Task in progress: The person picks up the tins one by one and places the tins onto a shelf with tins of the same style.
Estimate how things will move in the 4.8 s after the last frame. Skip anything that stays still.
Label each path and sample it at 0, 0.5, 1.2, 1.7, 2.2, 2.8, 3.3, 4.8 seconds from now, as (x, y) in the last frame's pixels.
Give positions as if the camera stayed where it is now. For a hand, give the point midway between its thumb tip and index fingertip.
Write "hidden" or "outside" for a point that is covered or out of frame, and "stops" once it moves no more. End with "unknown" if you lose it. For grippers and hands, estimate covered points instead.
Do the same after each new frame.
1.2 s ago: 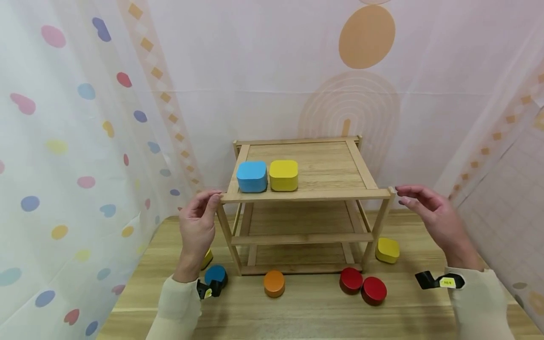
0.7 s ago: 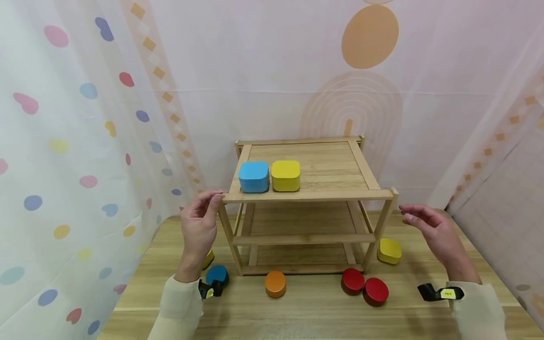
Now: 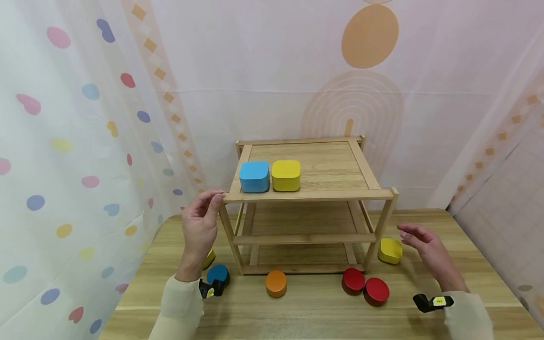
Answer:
right hand: (384, 230) (383, 237) (376, 243) (376, 245) (376, 246) (376, 246) (376, 246) (379, 241)

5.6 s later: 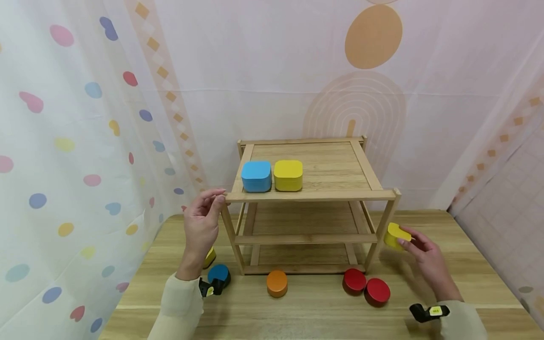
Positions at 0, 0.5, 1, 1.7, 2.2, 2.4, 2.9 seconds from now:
yellow square tin: (397, 237) (402, 226) (410, 213) (420, 197) (421, 185) (419, 179) (406, 165)
right hand: (385, 231) (388, 222) (397, 208) (408, 191) (410, 179) (409, 174) (397, 161)

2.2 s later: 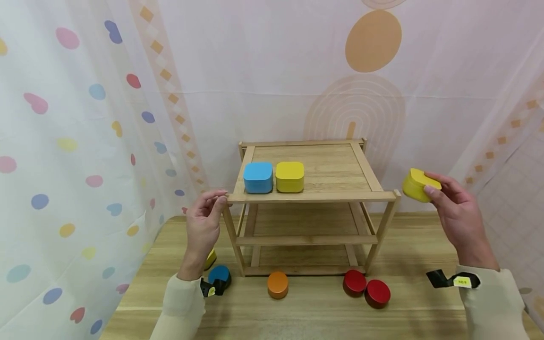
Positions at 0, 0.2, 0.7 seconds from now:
yellow square tin: (421, 186) (419, 180) (406, 167)
right hand: (409, 181) (409, 176) (397, 163)

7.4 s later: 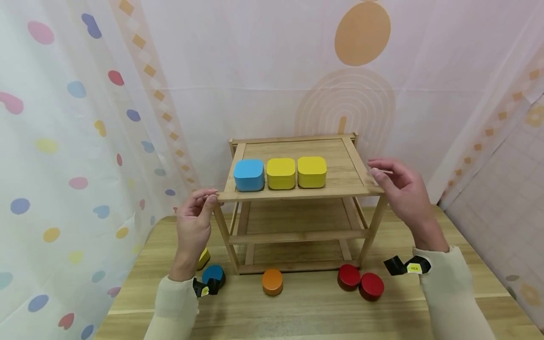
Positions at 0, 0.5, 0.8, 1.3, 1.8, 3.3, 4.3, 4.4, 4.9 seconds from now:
left hand: (205, 193) (206, 193) (205, 194) (205, 193) (204, 193) (162, 261) (168, 273) (169, 274) (171, 276)
right hand: (356, 169) (366, 179) (365, 182) stops

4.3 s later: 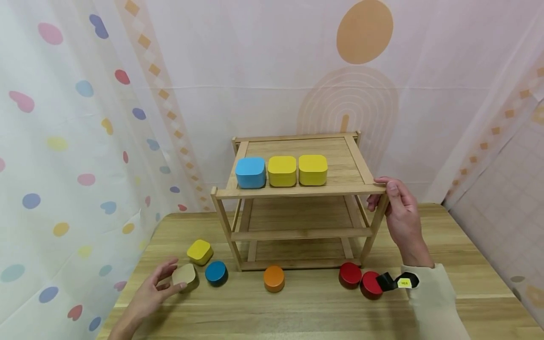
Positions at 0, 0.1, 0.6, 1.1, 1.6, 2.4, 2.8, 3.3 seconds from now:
olive-gold square tin: (185, 278) (185, 278) (185, 277) (185, 277) (180, 275) (168, 226) (185, 184) (228, 146)
left hand: (172, 268) (173, 269) (175, 271) (174, 272) (169, 269) (153, 222) (170, 181) (215, 142)

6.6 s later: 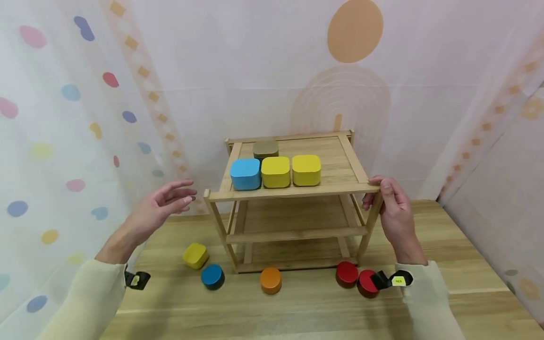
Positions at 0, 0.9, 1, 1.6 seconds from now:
left hand: (182, 191) (183, 238) (184, 239) (186, 248)

